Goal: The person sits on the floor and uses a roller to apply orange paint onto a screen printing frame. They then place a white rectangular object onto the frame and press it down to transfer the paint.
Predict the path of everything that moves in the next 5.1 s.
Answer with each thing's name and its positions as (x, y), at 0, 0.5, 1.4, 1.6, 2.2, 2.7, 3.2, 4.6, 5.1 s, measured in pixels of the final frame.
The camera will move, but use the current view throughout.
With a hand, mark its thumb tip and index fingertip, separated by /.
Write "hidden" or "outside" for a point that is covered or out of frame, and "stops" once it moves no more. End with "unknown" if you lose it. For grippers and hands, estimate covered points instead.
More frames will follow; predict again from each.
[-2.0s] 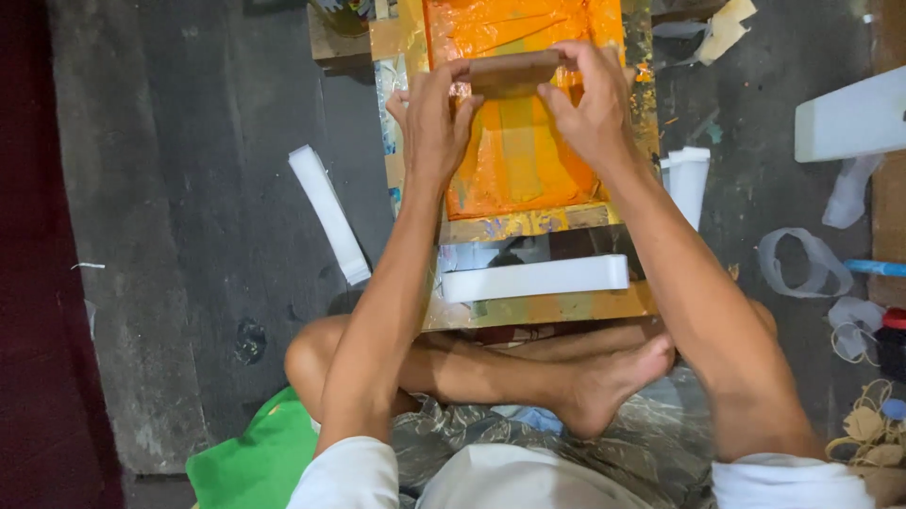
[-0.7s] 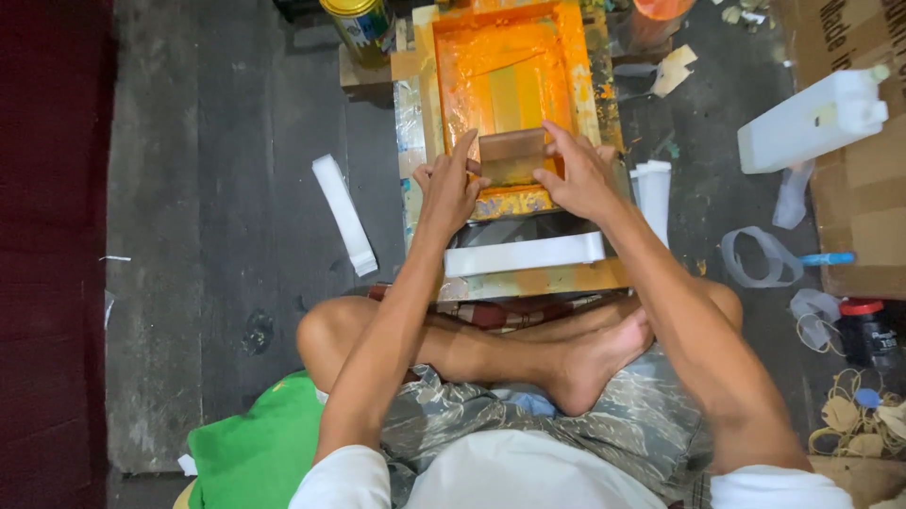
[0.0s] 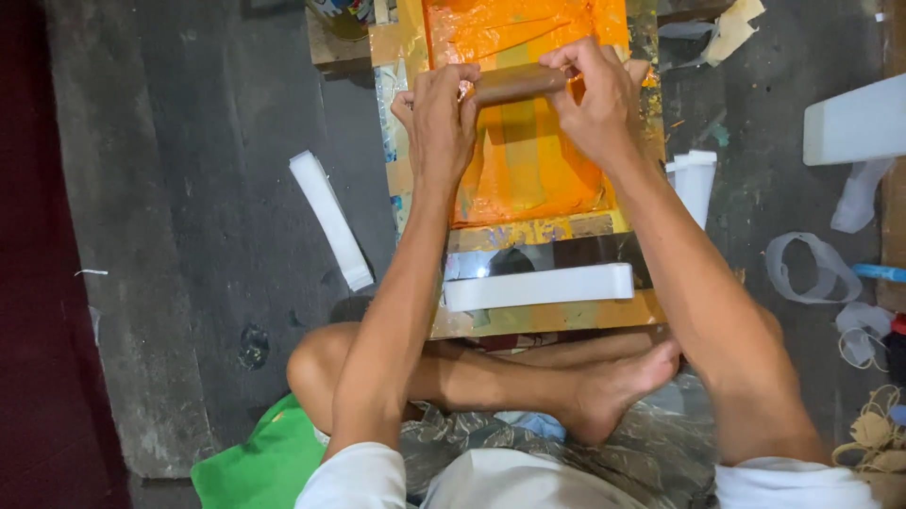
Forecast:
wooden squeegee: (515, 85) (519, 153) (606, 150) (623, 155) (613, 159) stops
wooden screen printing frame with orange paint: (527, 107) (527, 107) (517, 121) (520, 122) (514, 122) (524, 73) (524, 78) (515, 130) (515, 130)
translucent white strip: hidden hidden hidden hidden hidden (520, 176) (520, 207) (317, 222) (325, 208)
left hand: (464, 99)/(476, 79) (469, 175)/(478, 158) (480, 219)/(455, 188) (485, 219)/(460, 186) (452, 273)/(407, 218) (406, 227)/(327, 170) (400, 243)/(331, 159) (313, 216)/(320, 209) (317, 210)/(327, 209)
right hand: (548, 77)/(555, 69) (558, 160)/(553, 145) (602, 216)/(635, 207) (603, 216)/(635, 218) (557, 291)/(562, 286) (535, 269)/(525, 238) (561, 307)/(555, 306) (314, 268)/(305, 261) (327, 272)/(326, 272)

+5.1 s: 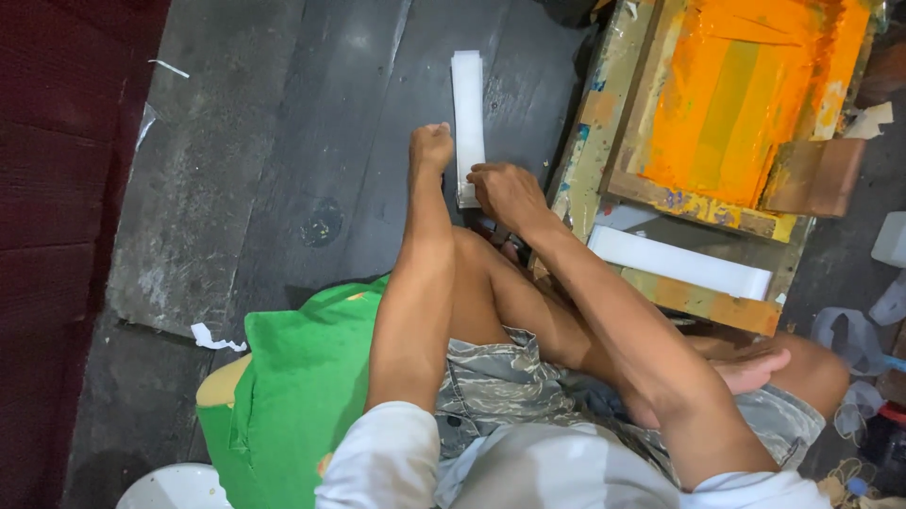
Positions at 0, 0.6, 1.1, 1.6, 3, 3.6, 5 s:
stack of white strips: (679, 263) (679, 263) (679, 263) (657, 278) (679, 280) stops
left hand: (443, 125)/(444, 130) (442, 128)/(441, 134) (492, 161)/(487, 138) (648, 284)/(659, 266) (673, 356)/(685, 351) (652, 370)/(678, 355) (602, 246)/(594, 232)
right hand: (474, 185)/(469, 184) (476, 188)/(462, 179) (686, 283)/(660, 264) (771, 340)/(758, 319) (768, 331)/(754, 310) (756, 342)/(735, 321) (743, 325)/(722, 309)

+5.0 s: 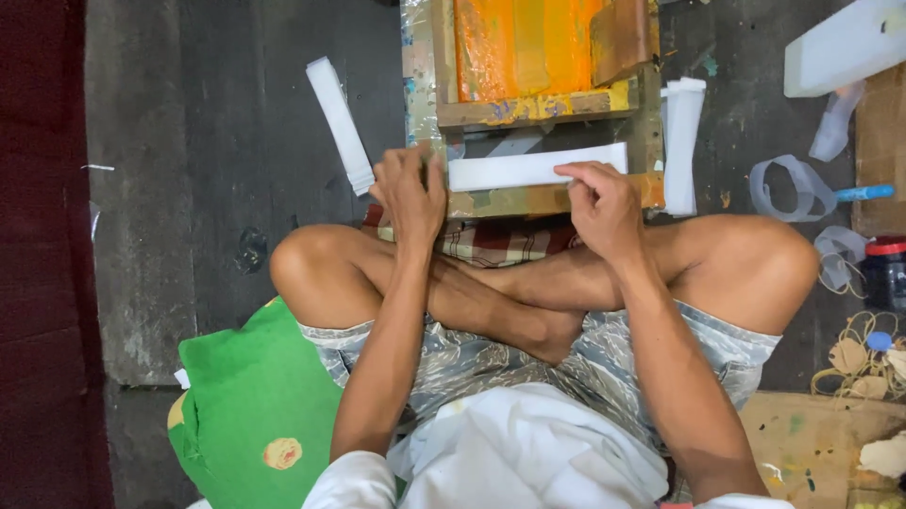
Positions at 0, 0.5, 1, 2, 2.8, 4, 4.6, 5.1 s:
translucent white strip: hidden hidden hidden hidden (513, 162) (490, 170) (559, 136) (546, 135)
stack of white strips: (537, 167) (537, 169) (541, 172) (551, 192) (537, 196) stops
left hand: (434, 158)/(428, 150) (468, 165)/(453, 155) (481, 165)/(475, 170) (489, 172)/(488, 170) (427, 151)/(428, 149) (556, 223)/(540, 133) (473, 130)/(486, 114) (472, 131)/(482, 110)
right hand: (579, 180)/(552, 172) (601, 169)/(627, 141) (611, 170)/(630, 146) (599, 209)/(594, 162) (601, 161)/(596, 149) (599, 166)/(600, 146) (639, 136)/(653, 99) (609, 126)/(605, 118)

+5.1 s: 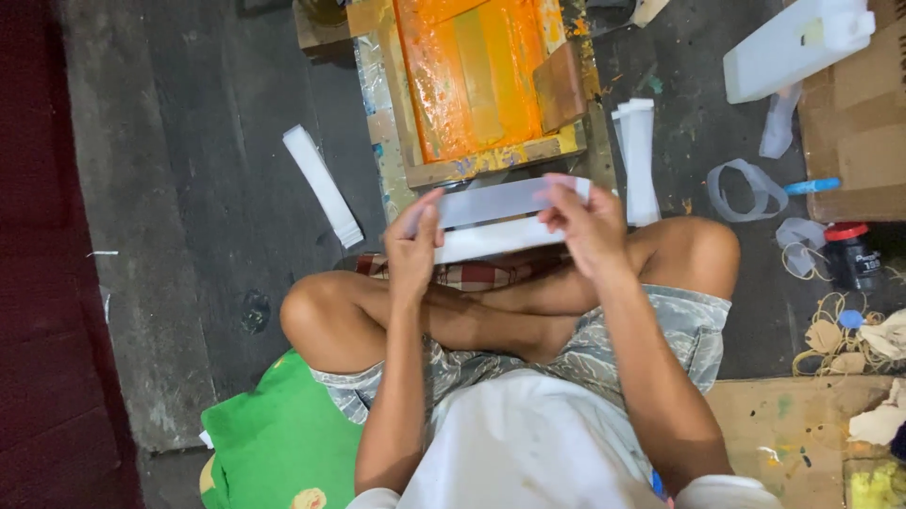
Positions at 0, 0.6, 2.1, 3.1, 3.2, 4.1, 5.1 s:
wooden squeegee: (559, 86) (559, 86) (559, 86) (559, 86) (559, 86) (559, 86) (476, 25)
wooden screen printing frame with orange paint: (478, 71) (478, 71) outside outside outside (473, 66) (472, 45)
translucent white strip: (498, 201) (518, 202) (482, 115) (480, 117) (481, 123) hidden hidden
left hand: (432, 207)/(439, 187) (432, 191)/(404, 165) (374, 83)/(342, 63) (371, 89)/(345, 65) (373, 98)/(348, 72) (425, 195)/(400, 173) (395, 78)/(380, 65)
right hand: (552, 187)/(548, 179) (591, 208)/(583, 203) (496, 199)/(486, 179) (510, 200)/(489, 184) (511, 202)/(492, 185) (522, 227)/(497, 212) (482, 32)/(474, 9)

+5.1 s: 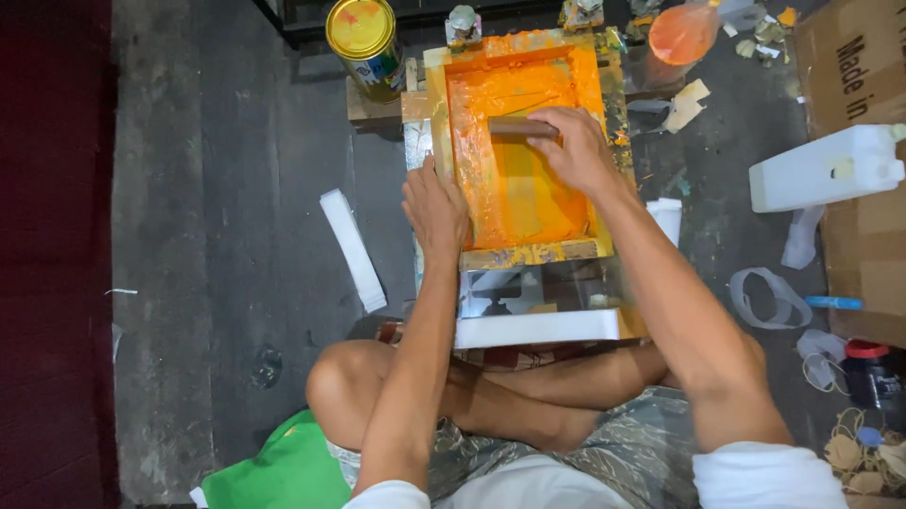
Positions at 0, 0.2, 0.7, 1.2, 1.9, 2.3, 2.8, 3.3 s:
wooden squeegee: (524, 129) (522, 151) (533, 238) (520, 124) (522, 186) (529, 234) (522, 122) (522, 135)
left hand: (446, 174)/(431, 159) (470, 178)/(448, 154) (488, 237)/(488, 196) (494, 155)/(470, 110) (484, 194)/(491, 170) (493, 235)/(489, 199) (490, 160)/(476, 116) (475, 148)/(491, 134)
right hand: (532, 141)/(527, 122) (531, 163)/(525, 146) (542, 242)/(539, 206) (534, 154)/(544, 105) (549, 185)/(546, 174) (548, 235)/(551, 206) (539, 152)/(552, 99) (543, 148)/(535, 132)

